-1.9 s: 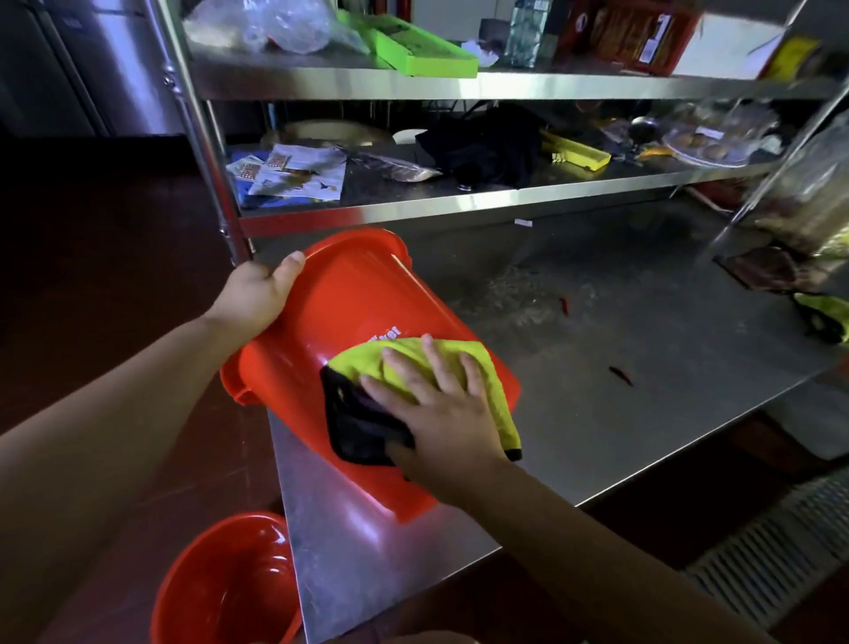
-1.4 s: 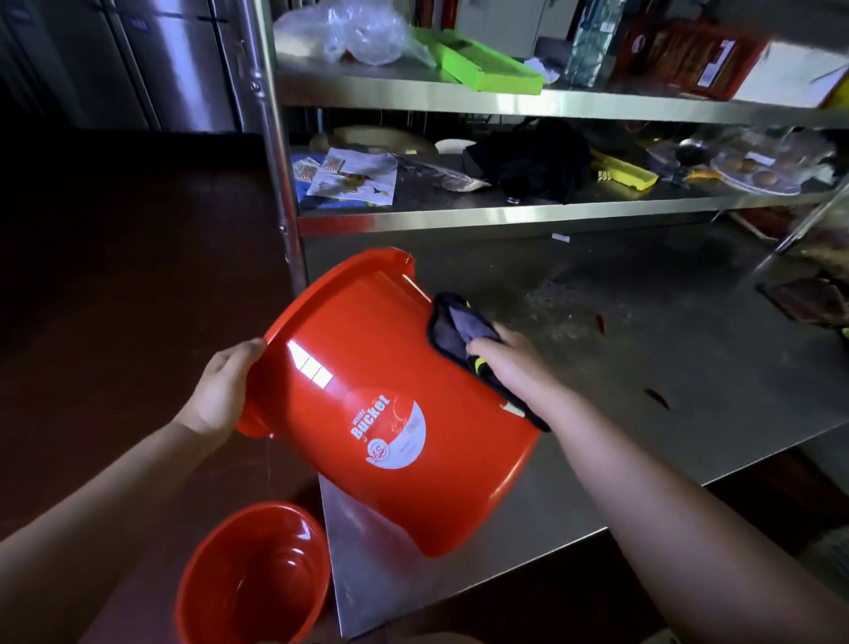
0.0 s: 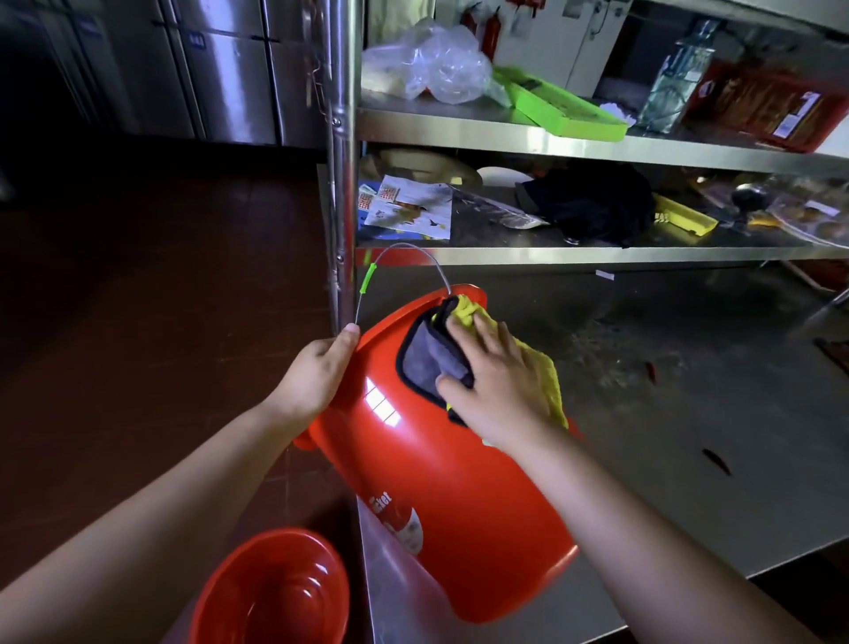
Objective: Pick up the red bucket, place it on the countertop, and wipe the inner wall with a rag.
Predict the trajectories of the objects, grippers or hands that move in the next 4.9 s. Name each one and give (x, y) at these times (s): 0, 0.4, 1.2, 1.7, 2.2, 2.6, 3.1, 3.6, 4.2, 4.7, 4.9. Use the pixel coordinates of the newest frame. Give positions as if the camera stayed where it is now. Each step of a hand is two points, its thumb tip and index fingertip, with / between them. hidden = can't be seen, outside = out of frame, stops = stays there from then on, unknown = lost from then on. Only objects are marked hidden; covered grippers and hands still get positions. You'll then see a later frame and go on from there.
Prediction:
red plastic bucket: (435, 445) (451, 443) (409, 450) (398, 471) (423, 462) (439, 456) (463, 434) (449, 439) (467, 412) (449, 436) (450, 447)
yellow and grey rag: (471, 361) (419, 408) (471, 362) (389, 424) (452, 347) (461, 379) (477, 434) (518, 372) (535, 471) (540, 397) (461, 385)
left hand: (354, 323)/(353, 364) (355, 324)/(346, 367) (358, 307)/(365, 291) (368, 302)/(369, 339) (370, 312)/(379, 345) (402, 300)/(387, 337) (434, 289)/(420, 321) (402, 289)/(392, 331) (430, 281)/(416, 321) (342, 344)/(334, 387) (330, 352)/(338, 393)
right hand: (442, 378)/(448, 317) (378, 460)/(356, 398) (469, 360)/(468, 340) (343, 489)/(316, 417) (446, 346)/(430, 324) (425, 411)/(425, 344) (442, 470)/(427, 411) (512, 383)/(511, 347) (500, 501)/(499, 433) (527, 390)/(522, 369) (412, 416)/(418, 345)

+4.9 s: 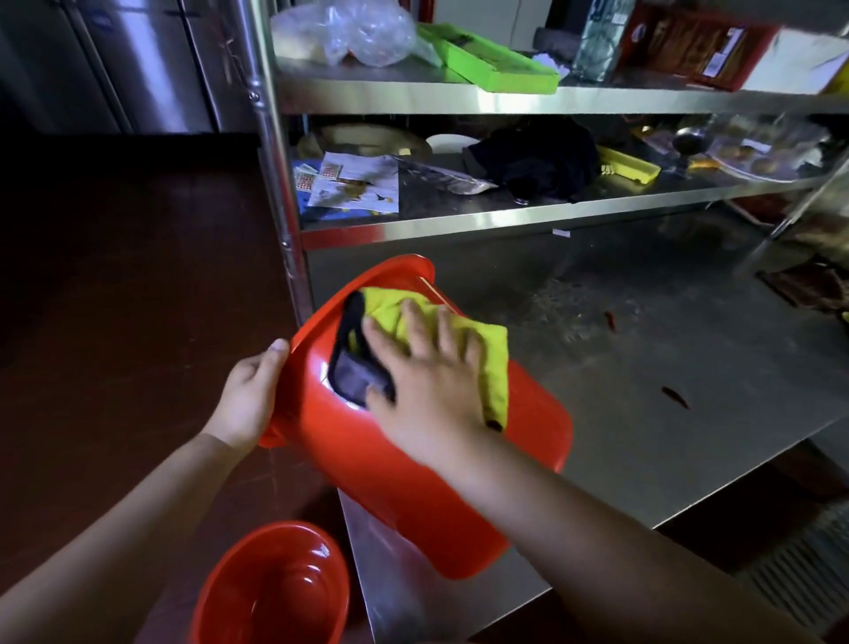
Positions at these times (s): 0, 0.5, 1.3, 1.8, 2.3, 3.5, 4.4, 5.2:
red plastic bucket: (414, 418) (433, 405) (435, 405) (427, 405) (438, 412) (423, 415) (423, 402) (429, 391)
yellow and grey rag: (415, 356) (420, 402) (399, 373) (437, 311) (431, 323) (416, 332) (462, 310) (520, 364)
left hand: (279, 340)/(292, 381) (341, 299)/(349, 336) (312, 326)/(315, 364) (306, 339)/(310, 378) (319, 333)/(334, 369) (314, 329)/(335, 347) (341, 307)/(360, 336) (348, 295)/(360, 328)
right hand: (370, 393)/(367, 322) (398, 458)/(364, 395) (360, 425)/(332, 365) (432, 305)/(413, 280) (399, 341)/(399, 284) (383, 349)/(378, 294) (440, 304)/(447, 283) (482, 363)/(497, 320)

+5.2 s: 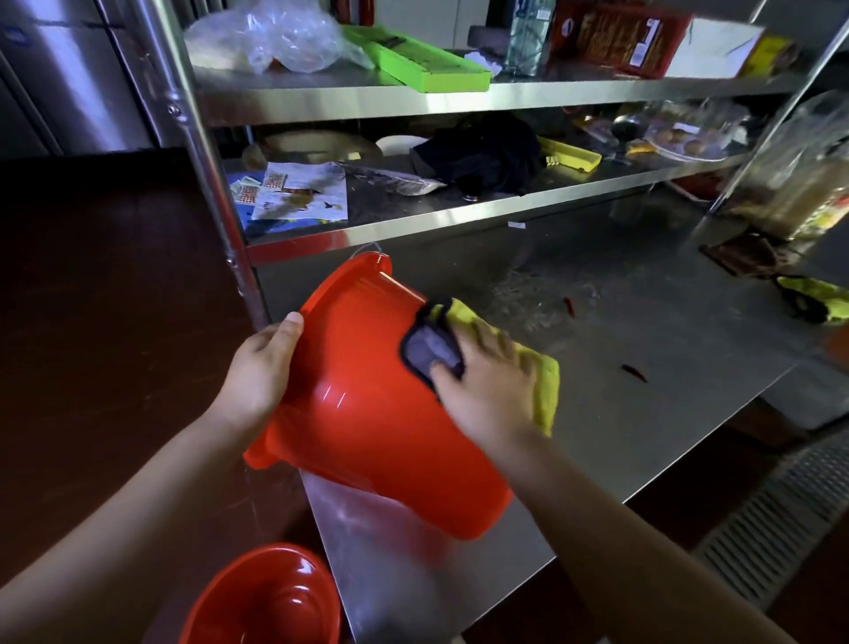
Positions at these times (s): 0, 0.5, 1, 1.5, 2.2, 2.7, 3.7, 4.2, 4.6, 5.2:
red plastic bucket: (387, 398) (393, 390) (397, 392) (353, 404) (342, 407) (345, 408) (356, 430) (353, 465) (346, 452) (318, 464)
yellow and grey rag: (475, 361) (412, 404) (455, 407) (403, 340) (364, 455) (336, 337) (360, 342) (353, 441) (345, 459) (327, 434)
left hand: (292, 310)/(310, 342) (296, 309)/(311, 345) (295, 322)/(283, 367) (255, 281)/(265, 309) (268, 265)/(270, 302) (266, 268)/(257, 301) (260, 286)/(249, 329) (370, 278)/(371, 257) (352, 276)/(332, 296) (260, 302)/(247, 321)
right hand: (437, 364)/(449, 320) (381, 452)/(370, 380) (409, 445)/(409, 370) (404, 346)/(394, 284) (366, 507)/(313, 462) (329, 362)/(291, 325) (358, 362)/(326, 322) (337, 499)/(293, 447) (341, 511)/(293, 464) (320, 471)/(275, 428)

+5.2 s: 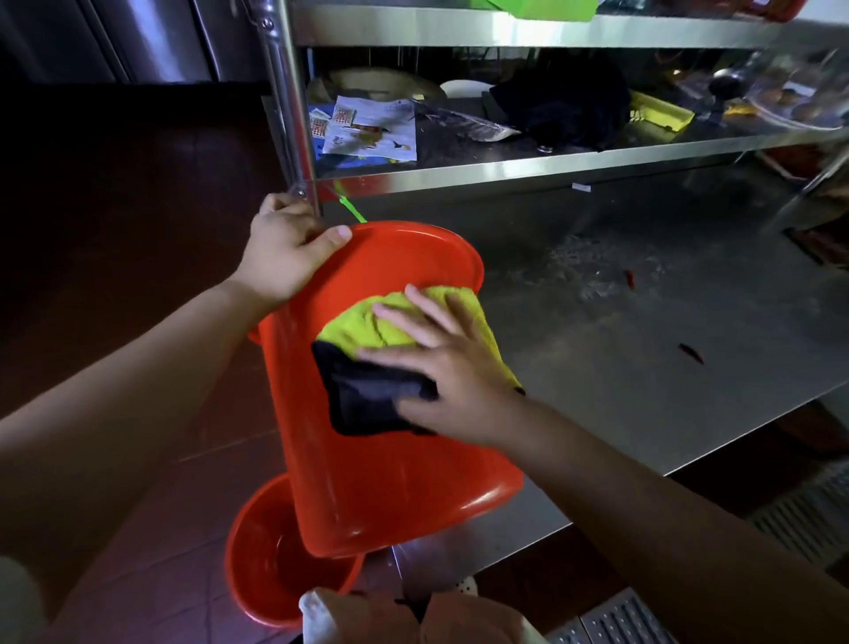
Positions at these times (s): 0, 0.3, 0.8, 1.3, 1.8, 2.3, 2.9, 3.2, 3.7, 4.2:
red plastic bucket: (385, 392) (359, 384) (343, 411) (332, 485) (352, 479) (413, 467) (384, 465) (380, 480) (389, 448) (382, 469)
yellow and grey rag: (405, 361) (373, 437) (328, 367) (376, 500) (469, 560) (446, 419) (445, 338) (420, 407) (495, 455) (543, 553)
left hand: (346, 229)/(327, 249) (296, 239)/(296, 242) (293, 228)/(273, 277) (187, 386)/(196, 421) (199, 481)/(202, 505) (310, 371)/(269, 450) (231, 408)/(222, 416) (251, 387)/(243, 405) (304, 351)/(284, 385) (311, 475)/(283, 480)
right hand: (397, 394)/(357, 349) (355, 494)/(313, 442) (320, 389)/(278, 350) (380, 531)/(317, 488) (457, 609)/(401, 574) (432, 449)/(388, 397) (439, 337)/(432, 311) (383, 458)/(356, 387) (488, 481)/(450, 425) (518, 631)/(475, 575)

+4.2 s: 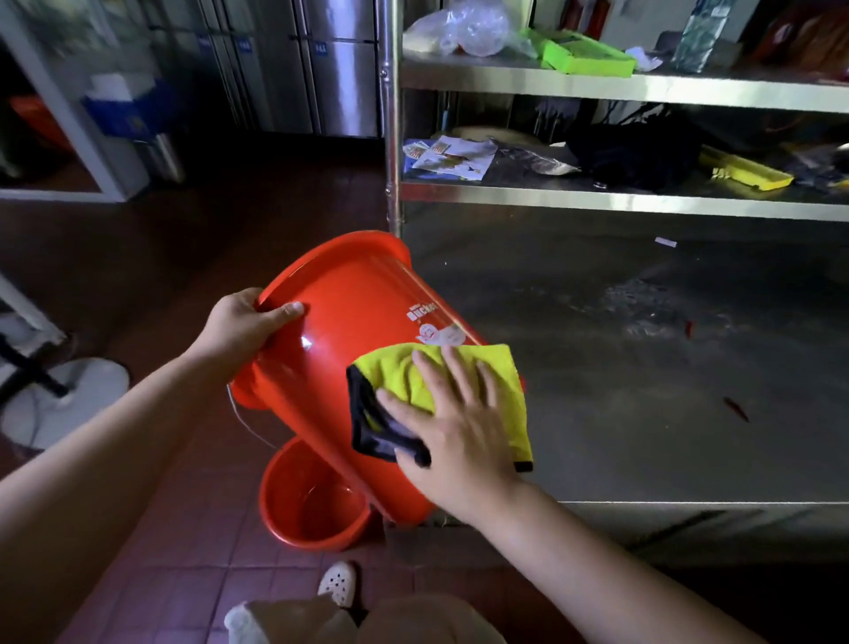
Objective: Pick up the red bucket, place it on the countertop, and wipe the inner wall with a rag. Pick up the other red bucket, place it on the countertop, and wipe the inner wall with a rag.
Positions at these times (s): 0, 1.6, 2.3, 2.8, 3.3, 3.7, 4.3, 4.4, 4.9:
red plastic bucket: (371, 372) (180, 381) (220, 410) (218, 425) stops
red plastic bucket: (313, 495) (313, 495) (313, 495) (319, 485) (284, 465) (255, 403) (294, 281) (329, 297) (431, 334)
yellow and grey rag: (435, 402) (276, 419) (291, 437) (302, 449) (298, 425) (260, 367) (304, 311) (337, 324) (426, 398)
left hand: (306, 301)/(292, 307) (189, 388)/(191, 392) (223, 469)/(224, 460) (269, 475)/(260, 476) (251, 446)/(244, 442) (202, 372)/(188, 368) (204, 239)/(204, 231) (240, 250)/(236, 239) (363, 288)/(358, 247)
right hand: (400, 446)/(381, 392) (281, 427)/(275, 408) (295, 446)/(290, 424) (302, 455)/(305, 441) (297, 435)/(299, 419) (259, 377)/(259, 358) (293, 336)/(278, 302) (328, 341)/(314, 308) (427, 409)/(410, 380)

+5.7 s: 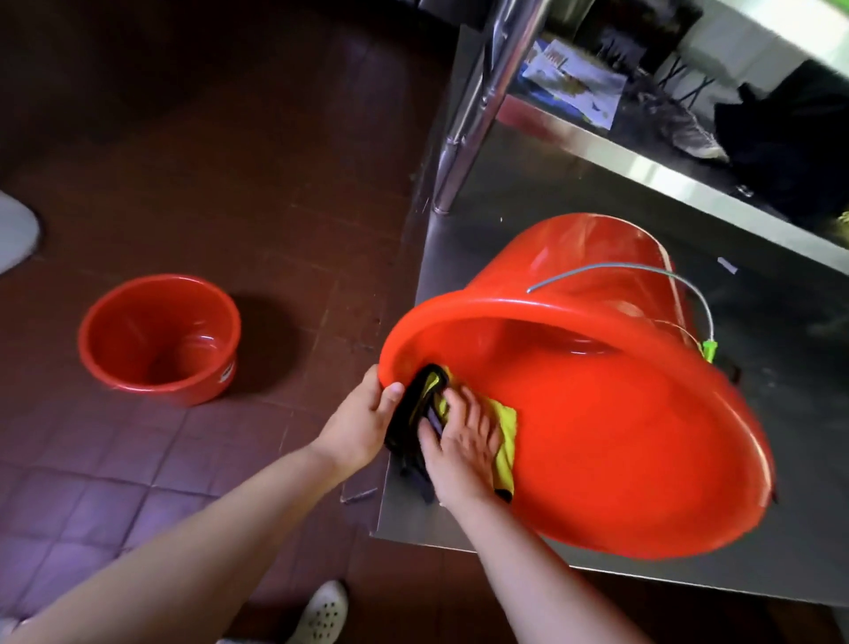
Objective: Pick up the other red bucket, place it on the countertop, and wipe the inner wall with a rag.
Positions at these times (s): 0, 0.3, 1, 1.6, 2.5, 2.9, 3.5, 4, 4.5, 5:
red plastic bucket: (577, 392) (560, 357) (559, 364) (543, 334) (550, 324) (560, 333) (552, 334) (545, 338) (533, 346) (555, 336)
yellow and grey rag: (448, 436) (478, 368) (454, 386) (490, 326) (474, 334) (479, 337) (475, 347) (473, 338) (460, 370) (490, 346)
left hand: (398, 382)/(403, 371) (388, 351)/(389, 341) (397, 383)/(395, 358) (379, 334)/(377, 320) (384, 340)/(381, 322) (402, 388)/(399, 366) (387, 342)/(383, 333) (388, 361)/(389, 343) (374, 326)/(371, 311) (393, 380)/(393, 376)
right hand: (421, 419)/(444, 389) (457, 356)/(478, 341) (414, 381)/(443, 352) (464, 311)/(485, 285) (458, 322)/(471, 292) (452, 316)/(481, 292) (454, 341)/(467, 314) (439, 326)/(470, 304) (436, 372)/(438, 335) (454, 333)/(476, 312)

